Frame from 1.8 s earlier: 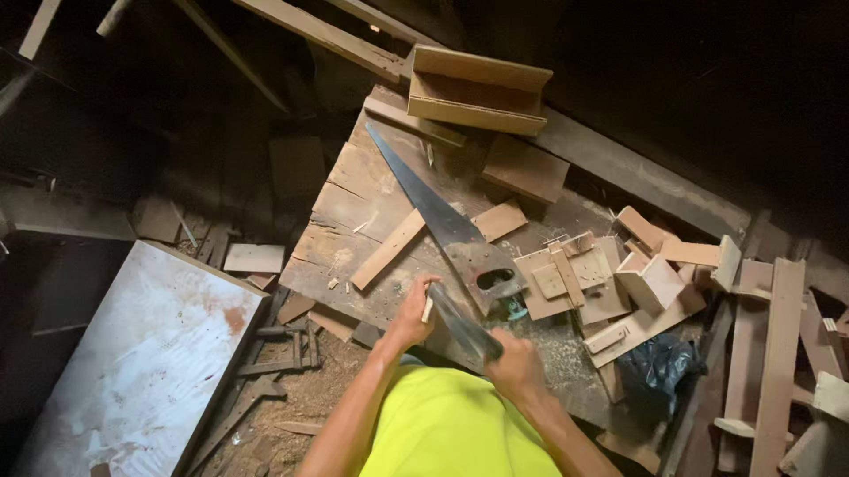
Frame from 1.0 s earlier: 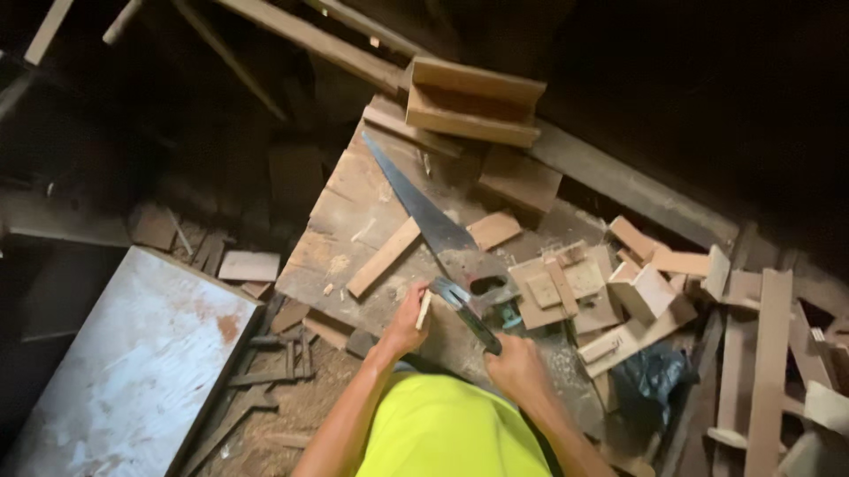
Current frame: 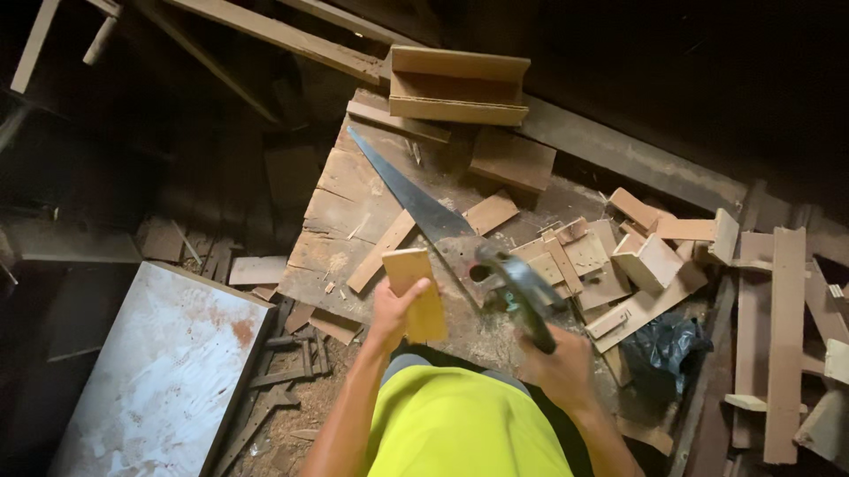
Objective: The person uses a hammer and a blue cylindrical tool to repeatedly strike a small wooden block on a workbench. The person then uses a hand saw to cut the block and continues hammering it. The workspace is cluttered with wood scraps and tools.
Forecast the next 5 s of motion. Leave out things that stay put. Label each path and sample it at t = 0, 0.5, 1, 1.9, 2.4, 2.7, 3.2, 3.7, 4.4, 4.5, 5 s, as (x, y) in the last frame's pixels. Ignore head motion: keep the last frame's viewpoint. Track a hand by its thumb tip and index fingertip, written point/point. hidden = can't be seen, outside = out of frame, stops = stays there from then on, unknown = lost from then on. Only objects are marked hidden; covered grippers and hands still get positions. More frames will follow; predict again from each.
claw hammer: (525, 302) (607, 358) (614, 318) (497, 338) (480, 325) (501, 371) (472, 344) (470, 347) (447, 372) (455, 348) (462, 356)
small flat wooden block: (417, 295) (464, 328) (523, 383) (428, 291) (432, 296) (436, 294) (433, 298) (438, 298) stops
left hand: (426, 283)/(426, 274) (471, 317)/(470, 279) (519, 384)/(523, 334) (433, 286)/(439, 273) (439, 294)/(447, 277) stops
right hand: (516, 335)/(526, 344) (554, 361)/(582, 384) (554, 360)/(565, 383) (485, 346)/(492, 354) (499, 354)/(493, 341) (492, 362)/(504, 366) (477, 357)/(483, 358) (493, 373)/(489, 361) (465, 366)/(463, 356) (483, 371)/(478, 354) (490, 379)/(489, 367)

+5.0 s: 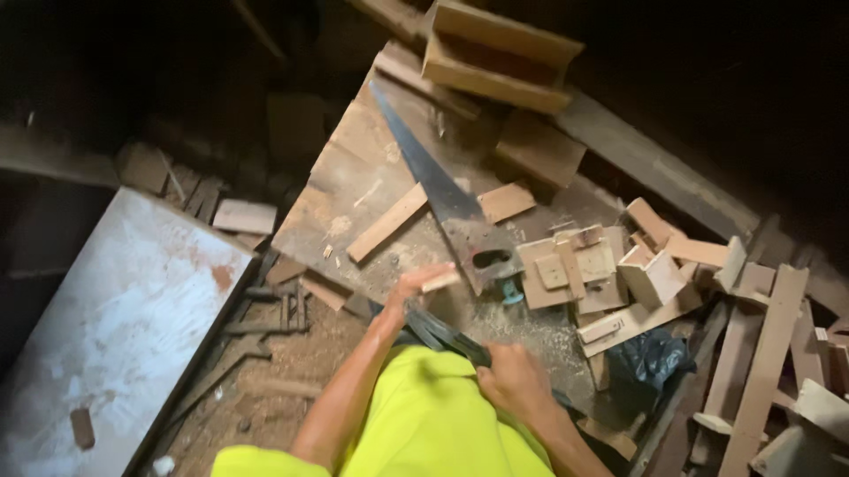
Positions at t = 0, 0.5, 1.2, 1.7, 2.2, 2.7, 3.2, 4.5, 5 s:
claw hammer: (458, 343) (468, 375) (467, 350) (499, 339) (489, 324) (504, 312) (513, 312) (477, 301) (460, 291)
small flat wooden block: (440, 285) (440, 285) (440, 285) (441, 288) (434, 286) (433, 285) (414, 295) (423, 281) (405, 272)
left hand: (436, 282)/(449, 265) (434, 284)/(451, 264) (431, 287)/(448, 267) (429, 289)/(450, 270) (428, 287)/(443, 269) (432, 287)/(441, 270) (425, 270)/(421, 265) (430, 282)/(422, 259) (396, 255)/(393, 234)
right hand: (484, 369)/(483, 357) (479, 348)/(489, 359) (489, 365)/(492, 364) (498, 348)/(500, 349) (502, 355)/(501, 352) (505, 346)/(509, 350) (505, 343)/(518, 358) (481, 322)/(487, 338) (464, 309)/(470, 316)

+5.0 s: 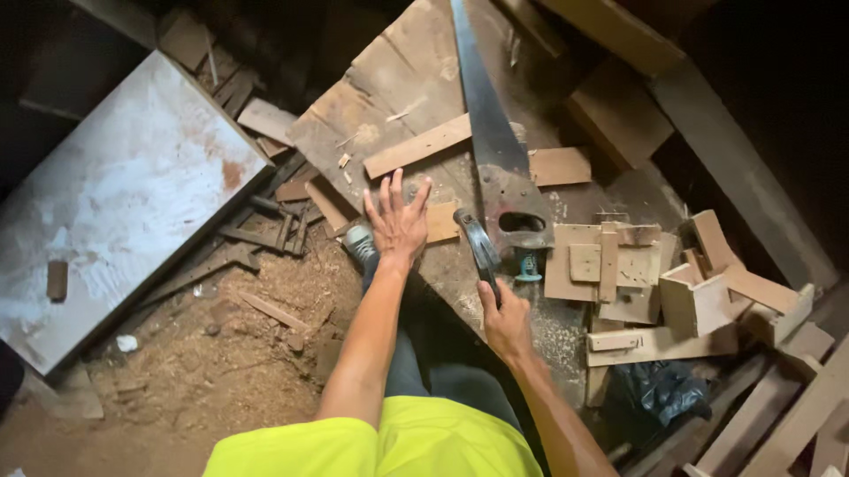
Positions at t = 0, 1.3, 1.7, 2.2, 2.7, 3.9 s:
claw hammer: (484, 262) (508, 257) (478, 247) (501, 239) (454, 247) (490, 256)
left hand: (424, 204)/(427, 180) (425, 198)/(433, 168) stops
right hand: (483, 283)/(487, 293) (485, 285)/(476, 312) (477, 274)/(475, 291) (487, 270)/(473, 297) (454, 275)/(447, 306) (477, 277)/(463, 300)

